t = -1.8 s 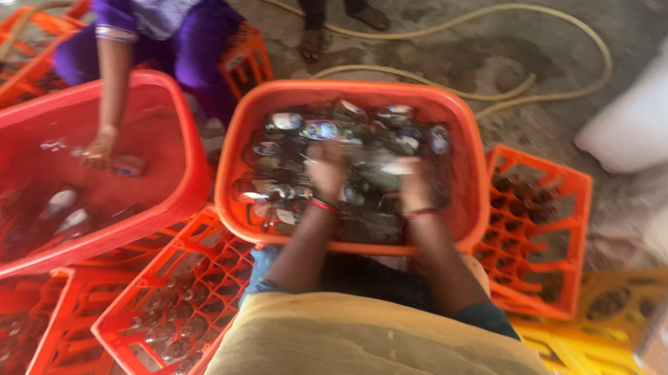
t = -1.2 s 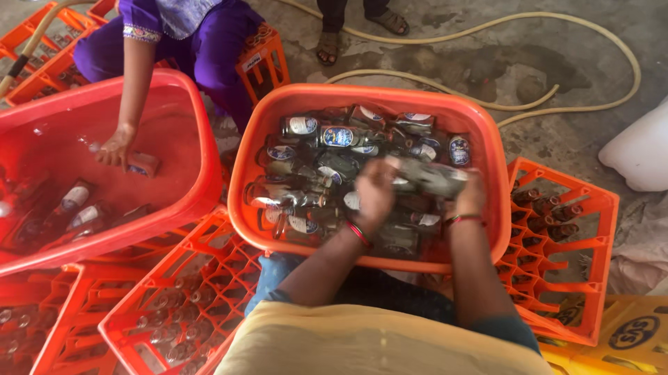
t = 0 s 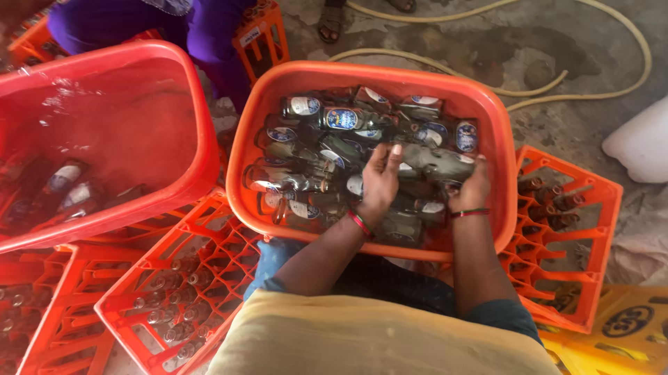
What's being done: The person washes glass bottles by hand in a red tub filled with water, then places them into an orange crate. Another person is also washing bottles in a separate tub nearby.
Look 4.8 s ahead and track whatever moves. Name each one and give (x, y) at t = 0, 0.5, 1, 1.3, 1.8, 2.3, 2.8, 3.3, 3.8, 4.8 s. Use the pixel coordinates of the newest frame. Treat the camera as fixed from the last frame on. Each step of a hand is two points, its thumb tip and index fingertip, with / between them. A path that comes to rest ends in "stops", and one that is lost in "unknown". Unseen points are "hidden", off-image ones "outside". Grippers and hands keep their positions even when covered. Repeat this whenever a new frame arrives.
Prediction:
glass bottle with blue and white label: (436, 162) (427, 158) (419, 156) (417, 155) (421, 153) (423, 150) (423, 154) (417, 148) (410, 149) (412, 158)
left hand: (364, 148)/(370, 152) (381, 135)/(368, 134) (384, 138)/(386, 133) (381, 141)/(384, 143) (382, 145)/(390, 151) (394, 146)/(387, 135) (395, 142)/(395, 124) (395, 143)/(395, 120) (397, 146)/(397, 126) (396, 155)/(391, 156)
right hand: (466, 165)/(446, 166) (476, 156)/(460, 157) (460, 157)/(439, 168) (455, 161)/(452, 155) (450, 159)/(459, 145) (460, 166)/(452, 155) (455, 178)/(462, 157) (445, 176)/(422, 163) (447, 165)/(422, 165) (440, 162)/(448, 154)

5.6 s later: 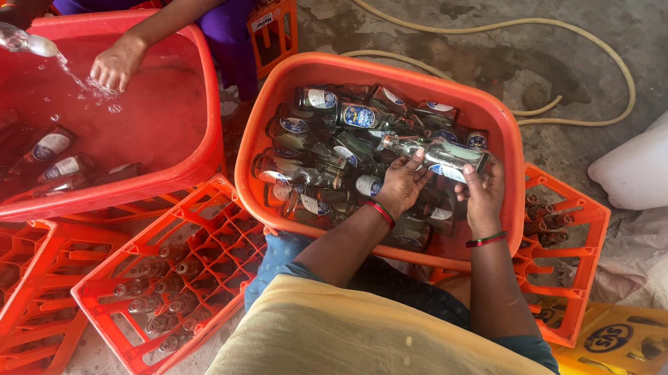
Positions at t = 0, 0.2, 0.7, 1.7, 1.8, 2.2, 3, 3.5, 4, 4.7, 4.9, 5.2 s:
glass bottle with blue and white label: (438, 156) (440, 156) (450, 154) (454, 170) (474, 179) (574, 203) (501, 208) hidden hidden hidden hidden hidden
greenish glass bottle with blue and white label: hidden hidden hidden hidden hidden (456, 188) (456, 188) (451, 189) (456, 183) (443, 170) (447, 168) (454, 166)
left hand: (422, 153)/(408, 157) (422, 153)/(407, 158) (424, 149)/(430, 155) (451, 194)/(454, 150) (457, 192)/(470, 154) (438, 176)/(441, 164) (407, 168)/(410, 160) (405, 145)/(402, 138) (421, 159)/(419, 150) (401, 145)/(392, 142) (394, 149)/(397, 150) (392, 148)/(394, 151)
right hand: (468, 165)/(480, 152) (468, 165)/(481, 151) (473, 157)/(492, 140) (455, 180)/(475, 152) (468, 188)/(491, 163) (580, 208)/(603, 202) (496, 208)/(502, 204) (451, 179)/(452, 174) (440, 196)/(446, 177) (450, 198)/(471, 163) (449, 188)/(475, 156) (452, 179)/(489, 152)

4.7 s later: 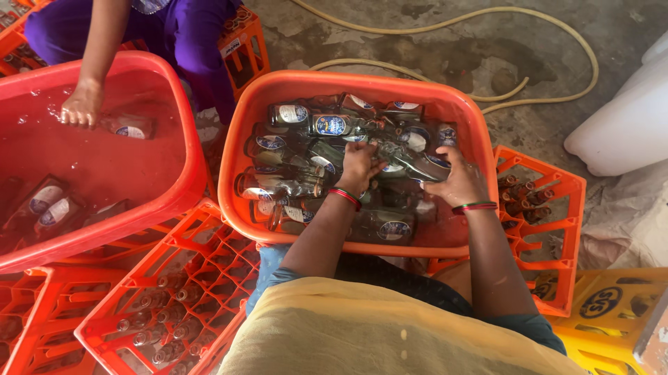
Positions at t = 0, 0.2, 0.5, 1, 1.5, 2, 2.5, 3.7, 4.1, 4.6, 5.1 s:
greenish glass bottle with blue and white label: (415, 161) (418, 159) (424, 157) (427, 157) (422, 156) (417, 152) (410, 159) (415, 162) (430, 159) (412, 162) (430, 161)
left hand: (376, 144)/(368, 143) (371, 149)/(374, 150) (369, 148)/(372, 151) (369, 148)/(371, 151) (368, 150)/(375, 152) (362, 142)/(368, 141) (378, 135)/(376, 134) (366, 134)/(371, 142) (367, 141)/(370, 142) (376, 135)/(370, 136) (382, 149)/(380, 143)
right hand: (426, 187)/(441, 152) (422, 178)/(441, 144) (424, 169)/(453, 139) (426, 167)/(457, 139) (413, 172)/(461, 133) (411, 172)/(447, 133) (445, 153)/(434, 153) (460, 154)/(449, 154) (464, 154)/(451, 154) (450, 155)/(443, 154) (459, 154)/(439, 157)

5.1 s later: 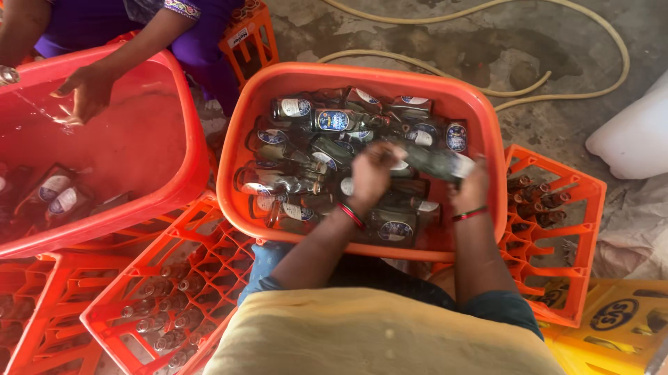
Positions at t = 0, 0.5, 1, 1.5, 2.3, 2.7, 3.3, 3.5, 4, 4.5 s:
greenish glass bottle with blue and white label: (433, 161) (404, 149) (430, 146) (438, 147) (416, 150) (407, 153) (418, 150) (421, 151) (426, 150) (429, 146)
left hand: (384, 148)/(382, 142) (349, 138)/(346, 140) (367, 135)/(368, 139) (378, 137)/(376, 145) (389, 128)/(370, 112) (368, 122)/(367, 117) (366, 131)/(373, 139) (371, 133)/(376, 142) stops
right hand: (467, 153)/(447, 156) (429, 155)/(447, 148) (474, 146)/(473, 136) (480, 144)/(481, 137) (452, 149)/(422, 166) (444, 150)/(419, 165) (454, 141)/(452, 147) (456, 141)/(459, 146) (464, 141)/(461, 143) (473, 140)/(475, 138)

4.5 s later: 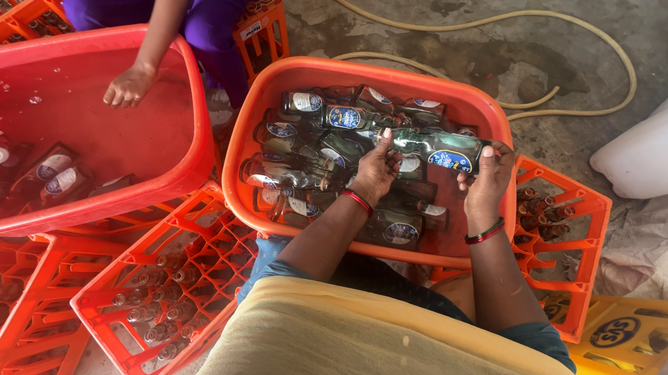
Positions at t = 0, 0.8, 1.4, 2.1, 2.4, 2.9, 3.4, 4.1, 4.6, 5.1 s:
right hand: (491, 147)/(490, 145) (483, 145)/(489, 142) (483, 146)/(489, 143) (482, 146)/(490, 144) (482, 146)/(490, 143) (482, 145)/(491, 142) (481, 146)/(491, 142) (475, 146)/(492, 133) stops

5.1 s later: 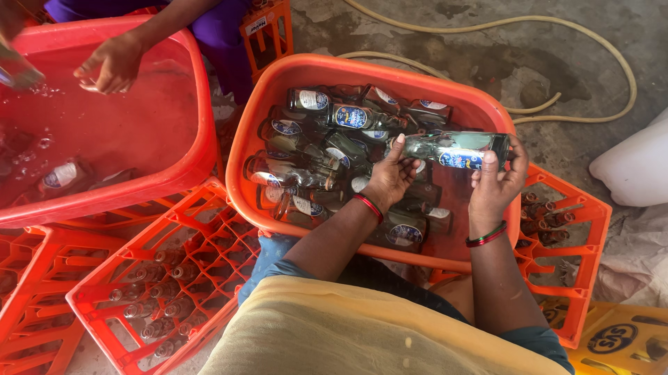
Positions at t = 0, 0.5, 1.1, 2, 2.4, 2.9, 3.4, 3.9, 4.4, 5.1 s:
greenish glass bottle with blue and white label: (457, 149) (459, 149) (463, 147) (460, 141) (584, 196) (499, 200) (488, 204) hidden hidden hidden
glass bottle with white label: hidden hidden hidden hidden hidden (419, 140) (419, 140) (419, 140) (419, 140) (429, 161)
left hand: (401, 137)/(404, 154) (403, 137)/(411, 154) (406, 136)/(409, 156) (480, 150)/(459, 120) (536, 192)/(543, 160) (381, 174)/(383, 168) (384, 174)/(384, 168) (374, 164)/(370, 162) (391, 194)/(387, 171) (397, 209)/(406, 177)
right hand: (489, 151)/(505, 138) (494, 149)/(509, 137) (493, 148)/(514, 132) (469, 169)/(493, 138) (579, 186)/(621, 185) (485, 193)/(512, 191) (476, 209)/(489, 197) (510, 164)/(510, 160) (412, 190)/(416, 186) (462, 171)/(463, 147)

